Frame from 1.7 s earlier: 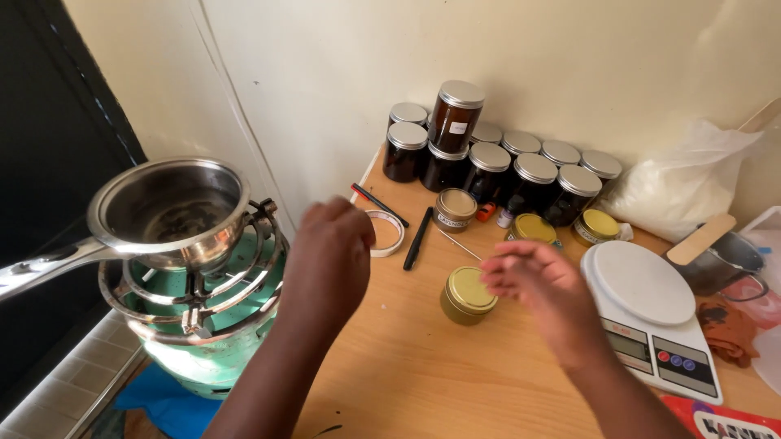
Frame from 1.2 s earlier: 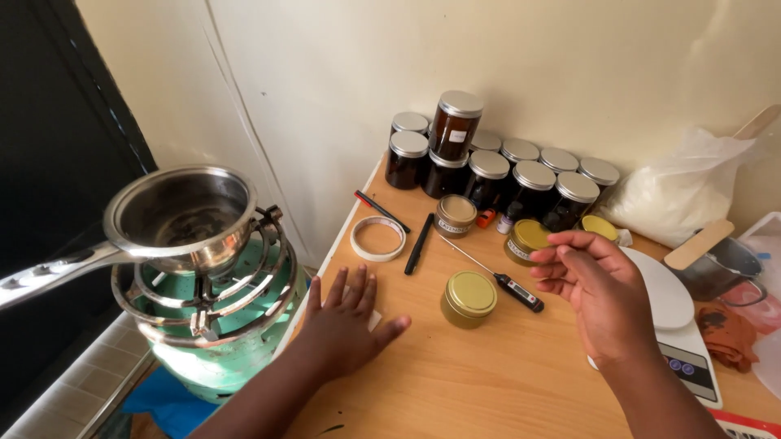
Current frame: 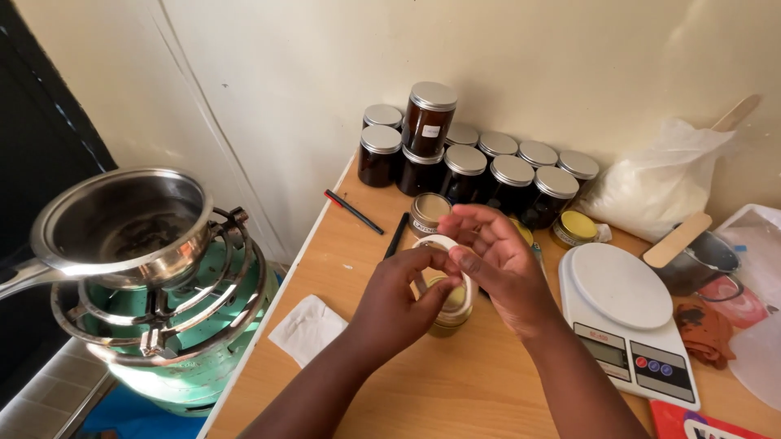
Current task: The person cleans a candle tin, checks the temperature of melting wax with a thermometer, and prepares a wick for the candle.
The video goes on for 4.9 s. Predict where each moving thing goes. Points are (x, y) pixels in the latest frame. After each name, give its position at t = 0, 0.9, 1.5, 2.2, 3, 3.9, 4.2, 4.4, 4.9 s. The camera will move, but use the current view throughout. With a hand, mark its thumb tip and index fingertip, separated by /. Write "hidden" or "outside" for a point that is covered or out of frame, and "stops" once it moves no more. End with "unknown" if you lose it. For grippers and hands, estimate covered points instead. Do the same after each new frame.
roll of white tape: (442, 273) (427, 247) (430, 256) (432, 260) (407, 244) (410, 245) (447, 287) (436, 281) (439, 265)
left hand: (458, 279)/(459, 268) (463, 285)/(461, 240) (461, 288)/(465, 265) (459, 291)/(477, 261) (450, 273)/(429, 290) (444, 268)/(420, 284) (457, 280)/(456, 243) (459, 282)/(458, 241) (459, 281)/(456, 234)
right hand: (455, 254)/(462, 207) (453, 270)/(449, 237) (461, 274)/(454, 267) (466, 272)/(459, 264) (497, 272)/(498, 267) (475, 276)/(481, 274) (495, 260)/(494, 263) (502, 252)/(497, 248) (467, 275)/(469, 271)

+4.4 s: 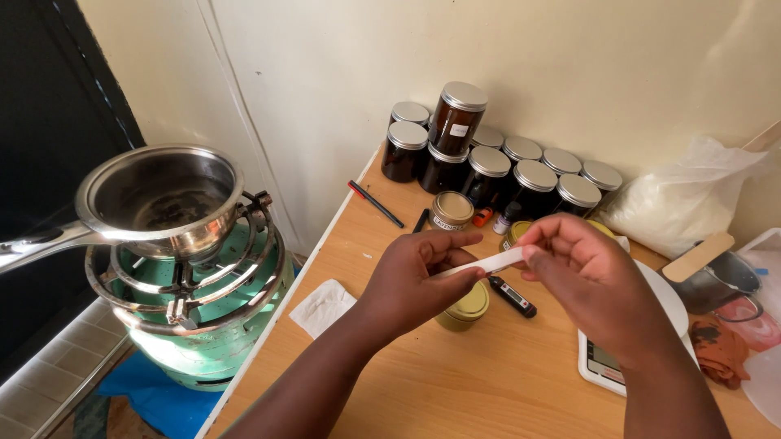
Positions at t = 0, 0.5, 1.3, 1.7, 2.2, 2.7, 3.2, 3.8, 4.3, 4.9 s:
roll of white tape: (461, 272) (466, 257) (459, 251) (456, 254) (459, 252) (458, 249) (461, 248) (460, 251) (462, 253) (457, 247)
left hand: (482, 276)/(482, 237) (482, 274)/(482, 229) (481, 271)/(480, 227) (480, 274)/(476, 228) (472, 266)/(478, 225) (469, 272)/(480, 225) (473, 272)/(482, 226) (469, 272)/(480, 223) (471, 274)/(481, 229) (457, 265)/(464, 241)
right hand: (527, 250)/(522, 246) (491, 269)/(492, 266) (486, 268)/(482, 270) (484, 270)/(482, 276) (499, 255)/(494, 247) (493, 262)/(492, 264) (495, 265)/(491, 269) (491, 269)/(493, 236) (485, 268)/(483, 265) (469, 261)/(472, 258)

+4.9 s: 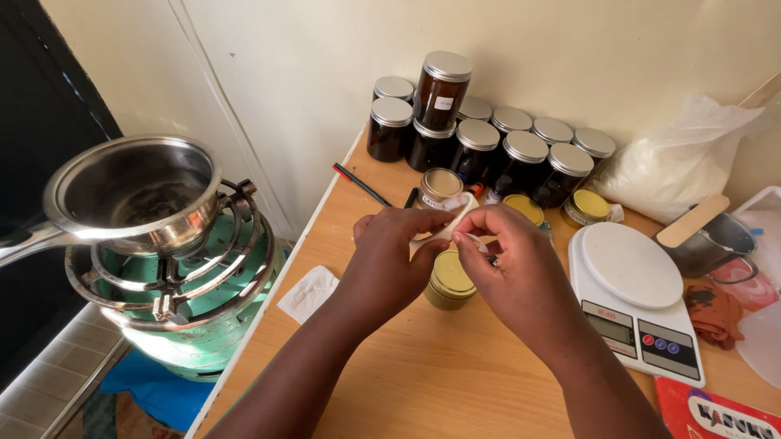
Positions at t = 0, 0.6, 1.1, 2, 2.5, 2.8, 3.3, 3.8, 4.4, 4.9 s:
roll of white tape: (444, 224) (437, 223) (439, 214) (439, 210) (436, 209) (438, 209) (438, 210) (437, 217) (444, 224) (445, 230)
left hand: (445, 243)/(451, 219) (457, 235)/(455, 233) (453, 229)/(458, 221) (453, 230)/(461, 221) (455, 230)/(460, 221) (456, 236)/(461, 226) (448, 244)/(444, 247) (446, 247)/(436, 256) (445, 249)/(440, 260) (444, 250)/(440, 261)
right hand: (457, 238)/(460, 235) (460, 244)/(459, 236) (467, 238)/(468, 223) (462, 240)/(466, 234) (464, 239)/(469, 227) (463, 241)/(466, 234) (461, 245)/(459, 236) stops

